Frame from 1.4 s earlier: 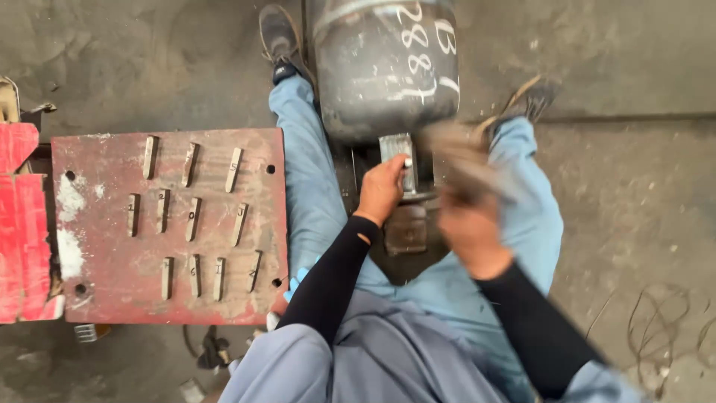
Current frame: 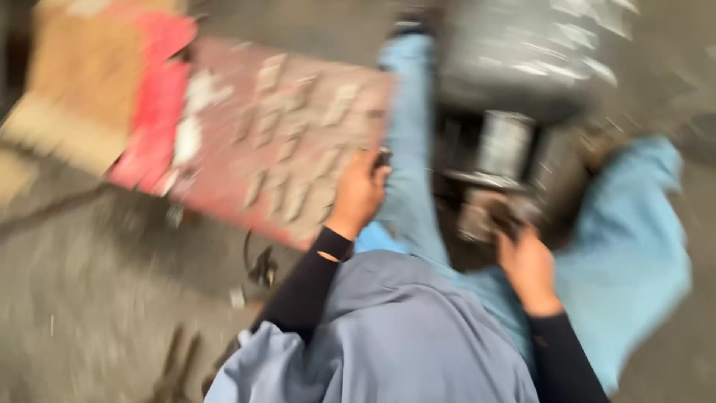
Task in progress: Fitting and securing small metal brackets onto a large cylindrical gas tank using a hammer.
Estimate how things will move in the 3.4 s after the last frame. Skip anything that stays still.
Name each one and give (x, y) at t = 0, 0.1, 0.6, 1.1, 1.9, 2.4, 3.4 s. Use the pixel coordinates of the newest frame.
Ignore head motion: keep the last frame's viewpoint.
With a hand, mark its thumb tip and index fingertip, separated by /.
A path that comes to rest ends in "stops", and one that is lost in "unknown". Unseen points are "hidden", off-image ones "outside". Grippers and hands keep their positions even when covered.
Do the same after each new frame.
hammer: (509, 215) (523, 218) (522, 214) (524, 212) (541, 197) (526, 205) (513, 207)
small steel stamping punch: (383, 158) (276, 157) (223, 182) (229, 184) stops
small steel stamping punch: (255, 189) (255, 189) (255, 189) (489, 145) (479, 129) (265, 194) (265, 194)
small steel stamping punch: (328, 163) (328, 163) (328, 163) (328, 163) (328, 163) (328, 163) (488, 150)
left hand: (372, 169)/(371, 153) (289, 170)/(284, 152) (240, 191)/(231, 179) (482, 157)/(482, 142) (408, 153)/(412, 140) (324, 168)/(321, 148) (473, 141)/(481, 132)
right hand: (502, 234)/(522, 231) (507, 236)/(529, 231) (508, 235)/(530, 229) (509, 231)/(521, 237) (522, 208)/(543, 207) (513, 227)/(535, 227) (505, 205)/(523, 204)

